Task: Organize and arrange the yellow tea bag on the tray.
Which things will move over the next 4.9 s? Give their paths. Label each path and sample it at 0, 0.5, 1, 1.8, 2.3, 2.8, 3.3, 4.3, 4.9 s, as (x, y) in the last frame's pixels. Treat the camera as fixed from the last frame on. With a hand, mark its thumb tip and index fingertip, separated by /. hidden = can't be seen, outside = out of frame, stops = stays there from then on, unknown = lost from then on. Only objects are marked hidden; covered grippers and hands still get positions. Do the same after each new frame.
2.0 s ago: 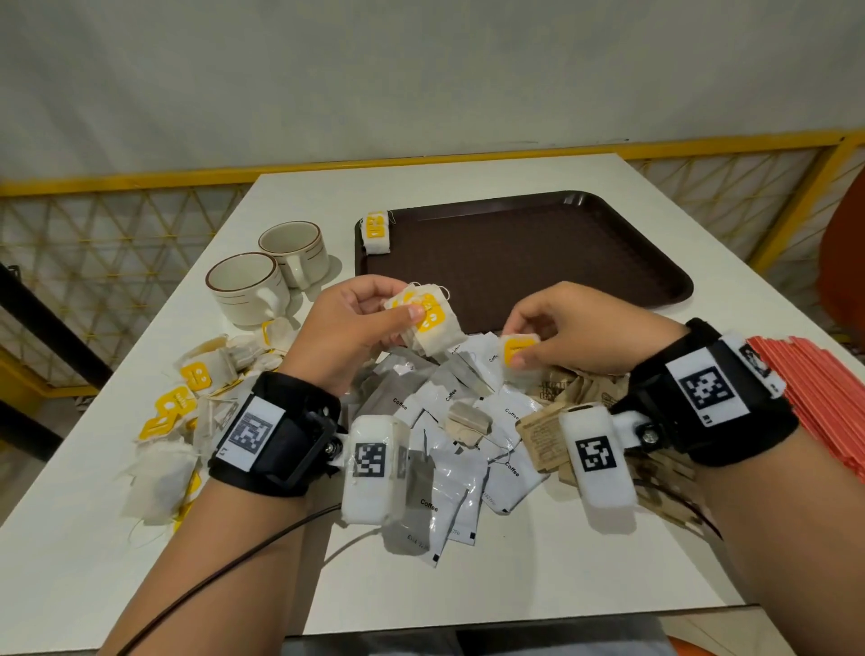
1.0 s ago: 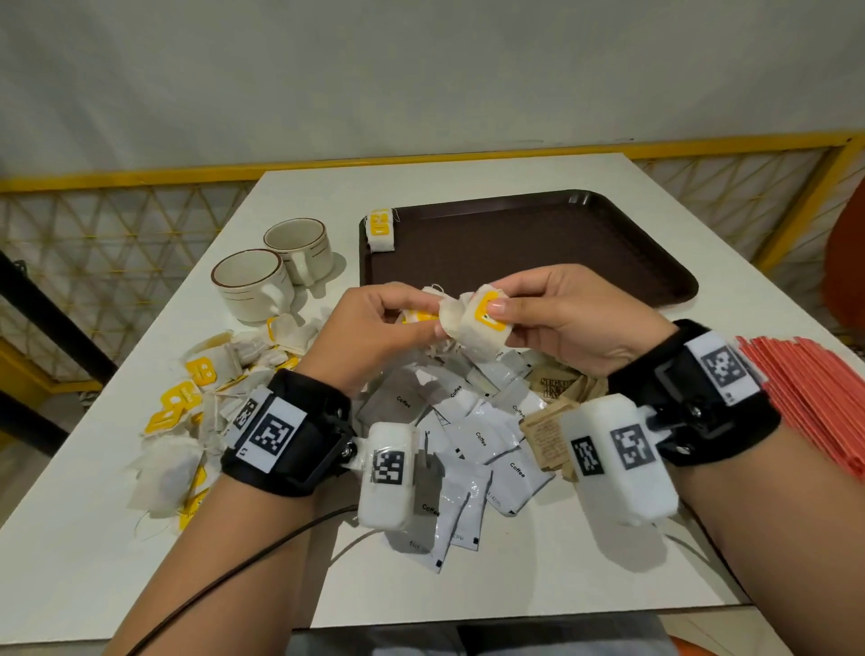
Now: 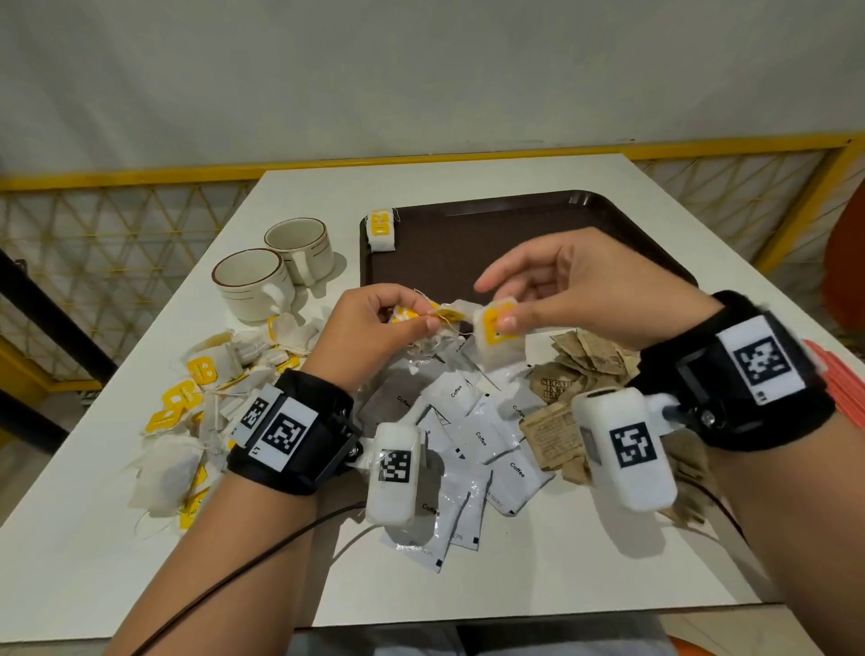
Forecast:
white tea bag with yellow tag: (422, 321) (426, 312) (394, 235) (386, 248) (386, 244) (383, 247) (380, 244) (383, 241) (381, 248)
white tea bag with yellow tag: (497, 333) (480, 305) (434, 242) (396, 275) stops
left hand: (438, 321)/(434, 317) (433, 328)/(438, 276) (386, 242)/(391, 229) (365, 234)/(376, 231) (369, 226)/(374, 224) (368, 232)/(371, 235) (373, 230)/(366, 239) (372, 229)/(374, 231) (364, 238)/(367, 244)
right hand: (496, 331)/(477, 290) (474, 301)/(463, 287) (429, 233)/(423, 225) (401, 242)/(395, 234) (401, 254)/(394, 241) (398, 248)/(393, 235) (393, 251)/(391, 233) (392, 256)/(389, 235) (395, 248)/(387, 244)

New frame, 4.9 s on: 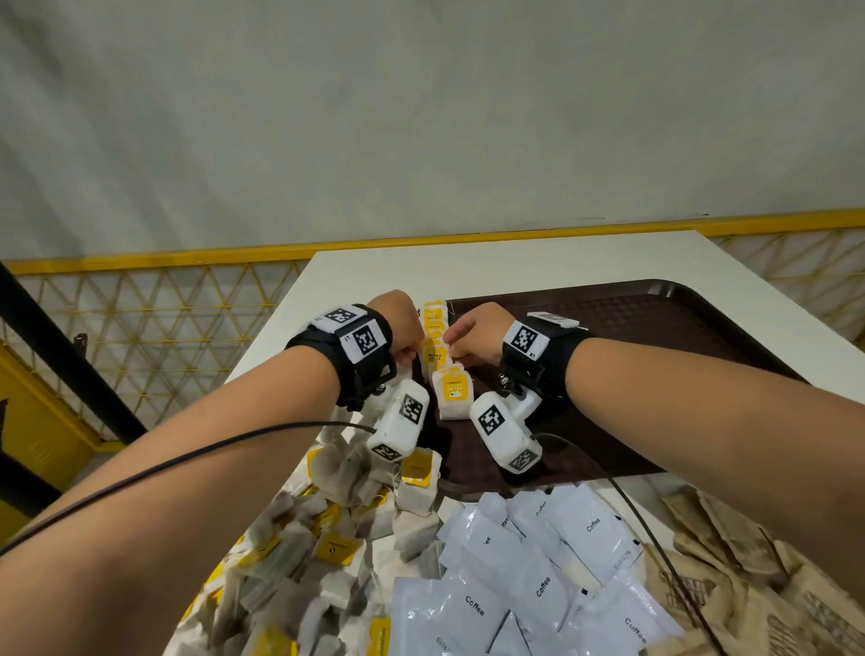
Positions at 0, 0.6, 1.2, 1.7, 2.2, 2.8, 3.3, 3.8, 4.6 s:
left hand: (417, 343)/(420, 347) (420, 340)/(416, 353) (419, 343)/(408, 348) (418, 339)/(422, 336) (416, 339)/(422, 335) (424, 327)/(440, 317) (421, 344)/(425, 340) (428, 327)/(436, 325) (419, 356)/(420, 346)
right hand: (452, 356)/(443, 352) (458, 356)/(447, 346) (457, 355)/(446, 349) (453, 352)/(443, 341) (456, 356)/(445, 344) (454, 364)/(455, 350) (449, 354)/(449, 341) (446, 372)/(453, 357) (445, 357)/(450, 356)

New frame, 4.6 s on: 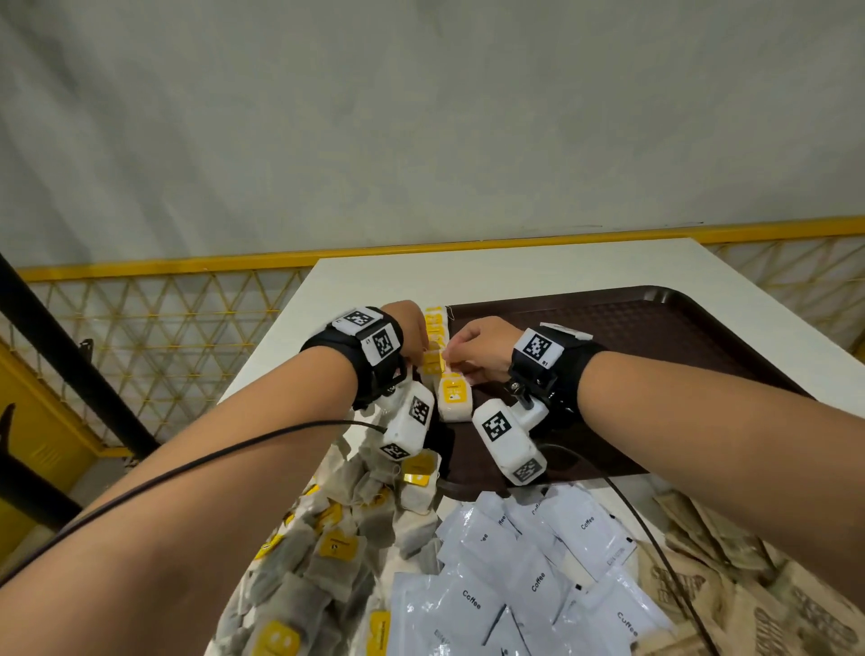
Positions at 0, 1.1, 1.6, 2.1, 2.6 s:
white tea bag with yellow tag: (454, 396) (440, 385) (441, 388) stops
left hand: (420, 359)/(420, 350) (419, 369)/(426, 365) (421, 366)/(419, 368) (422, 386)/(413, 386) (432, 399)/(416, 390)
right hand: (445, 361)/(449, 360) (448, 386)/(446, 365) (449, 410)/(454, 380) (454, 416)/(443, 412) (451, 382)/(447, 370)

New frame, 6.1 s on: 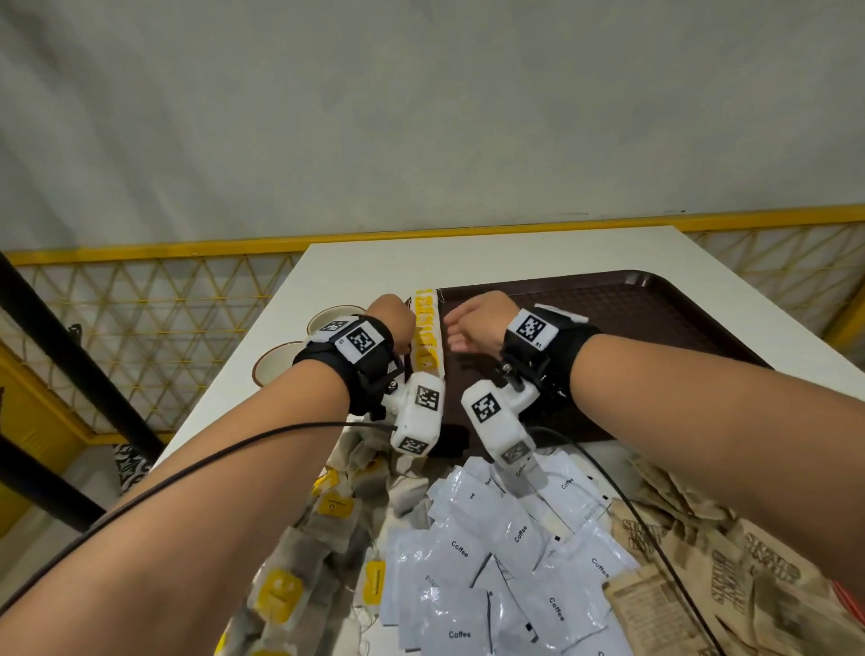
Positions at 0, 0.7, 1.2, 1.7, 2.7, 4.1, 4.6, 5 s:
white tea bag with yellow tag: (413, 445) (413, 445) (405, 453) (430, 385) (511, 408) (441, 393) (433, 391) (430, 390)
white tea bag with yellow tag: hidden hidden hidden (395, 370) (433, 426) (430, 376) stops
left hand: (405, 321)/(407, 322) (392, 324)/(413, 320) (376, 424)/(391, 413) (402, 359)/(410, 356) (439, 414)/(437, 392) (416, 369)/(423, 365) (409, 351)/(405, 356) (418, 378)/(417, 370)
right hand: (453, 327)/(438, 325) (444, 338)/(426, 331) (396, 444)/(389, 433) (432, 369)/(425, 368) (517, 404)/(507, 370) (447, 383)/(448, 377) (453, 392)/(463, 383) (441, 407)/(454, 400)

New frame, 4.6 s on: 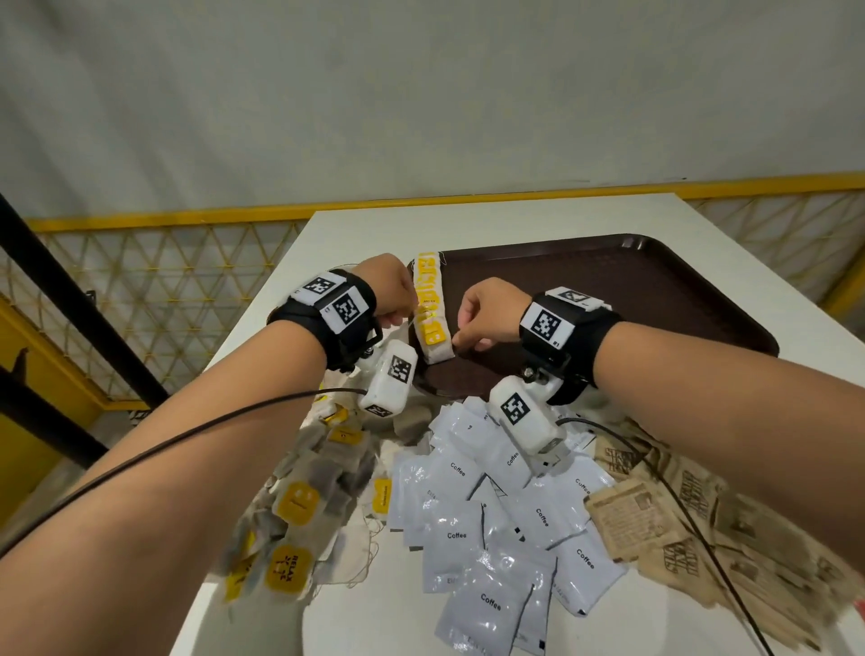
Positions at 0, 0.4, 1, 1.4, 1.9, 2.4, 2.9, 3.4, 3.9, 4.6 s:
white tea bag with yellow tag: hidden hidden hidden hidden hidden hidden hidden (265, 394) (478, 330) (518, 358)
white tea bag with yellow and red tag: hidden hidden hidden hidden hidden hidden hidden (362, 349) (525, 335) (565, 362)
white tea bag with yellow tag: hidden hidden hidden hidden hidden hidden hidden hidden (547, 362) (574, 400)
left hand: (413, 304)/(409, 309) (421, 329)/(420, 323) (416, 316)/(409, 318) (414, 314)/(410, 319) (414, 303)/(407, 306) (414, 315)/(406, 318) (281, 421)/(309, 382) (279, 377)/(291, 365) (474, 314)/(476, 305) (511, 358)/(512, 335)
right hand: (454, 342)/(463, 332) (443, 356)/(455, 348) (441, 370)/(431, 363) (442, 366)/(432, 361) (448, 359)/(431, 356) (451, 344)/(438, 332) (362, 441)/(327, 377) (360, 370)/(354, 345) (528, 327)/(506, 333) (531, 373)/(529, 355)

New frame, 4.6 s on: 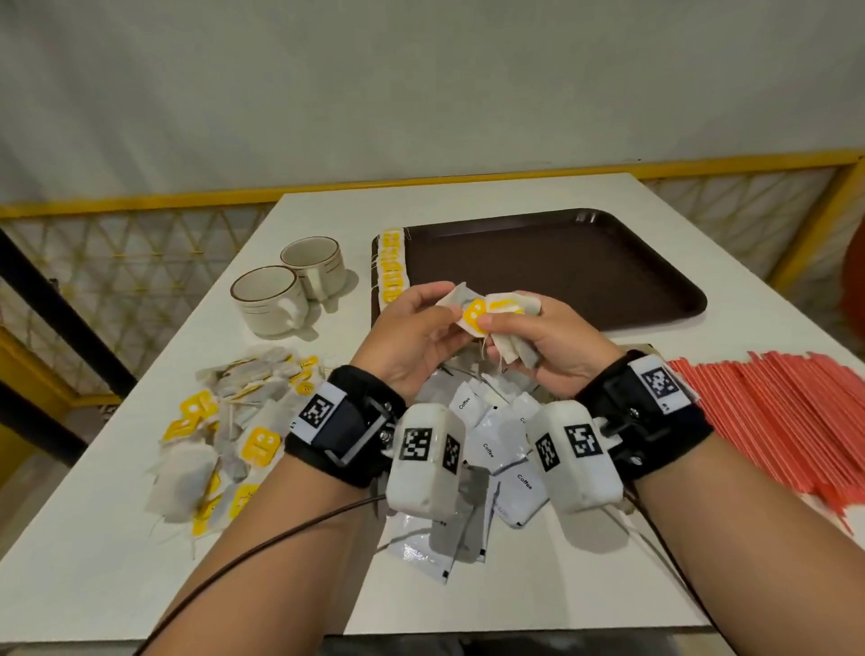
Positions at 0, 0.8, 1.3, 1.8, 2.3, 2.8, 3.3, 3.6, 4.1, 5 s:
white tea bag with yellow tag: (466, 310) (467, 319) (455, 313) (454, 334) (452, 312) (464, 323) (454, 355) (463, 346) (462, 338) (453, 327)
white tea bag with yellow and red tag: (508, 310) (510, 305) (512, 305) (495, 309) (473, 320) (491, 317) (488, 333) (492, 334) (478, 330) (449, 316)
white tea bag with yellow tag: (516, 345) (540, 335) (538, 341) (522, 350) (542, 350) (536, 350) (541, 349) (535, 350) (526, 352) (516, 358)
left hand: (460, 309)/(460, 288) (476, 317)/(455, 318) (448, 302)/(438, 295) (480, 311)/(488, 314) (457, 302)/(460, 306) (468, 309)/(479, 317) (462, 328)/(471, 333) (467, 330)/(477, 324) (465, 319)/(464, 292) (441, 310)/(432, 284)
right hand: (478, 321)/(476, 306) (504, 286)/(499, 293) (502, 303)/(503, 294) (488, 314)/(480, 295) (493, 317)/(488, 302) (495, 312)/(477, 294) (495, 329)/(477, 294) (493, 325)/(492, 316) (485, 317)/(486, 314) (518, 317)/(491, 295)

